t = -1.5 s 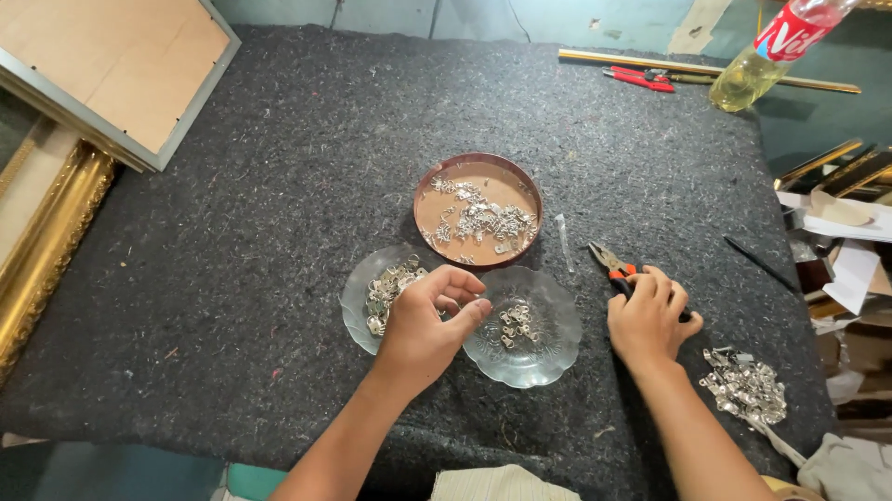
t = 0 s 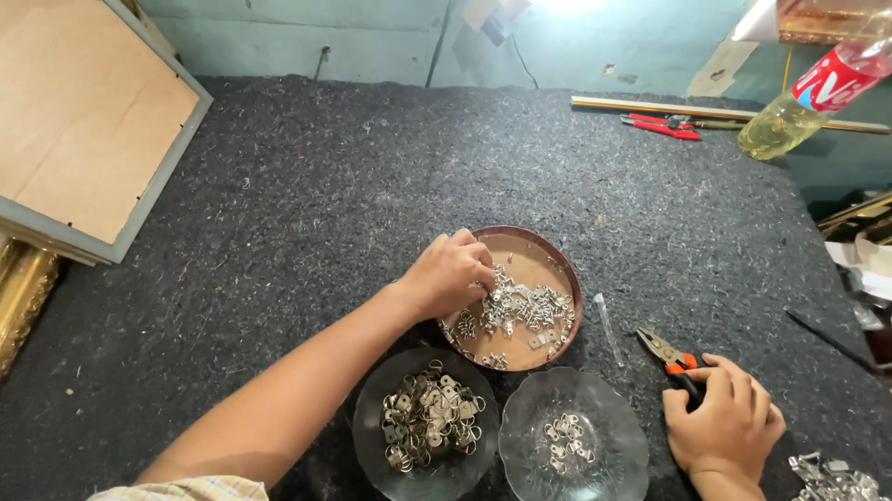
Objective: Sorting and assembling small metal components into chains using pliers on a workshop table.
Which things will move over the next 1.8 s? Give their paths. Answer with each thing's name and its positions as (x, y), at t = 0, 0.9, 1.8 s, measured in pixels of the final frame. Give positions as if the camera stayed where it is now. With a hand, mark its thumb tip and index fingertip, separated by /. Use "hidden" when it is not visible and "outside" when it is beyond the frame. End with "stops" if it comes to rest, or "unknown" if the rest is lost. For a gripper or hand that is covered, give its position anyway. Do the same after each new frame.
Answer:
left hand: (487, 297)/(490, 292) (460, 269)/(472, 271) (465, 291)/(479, 297)

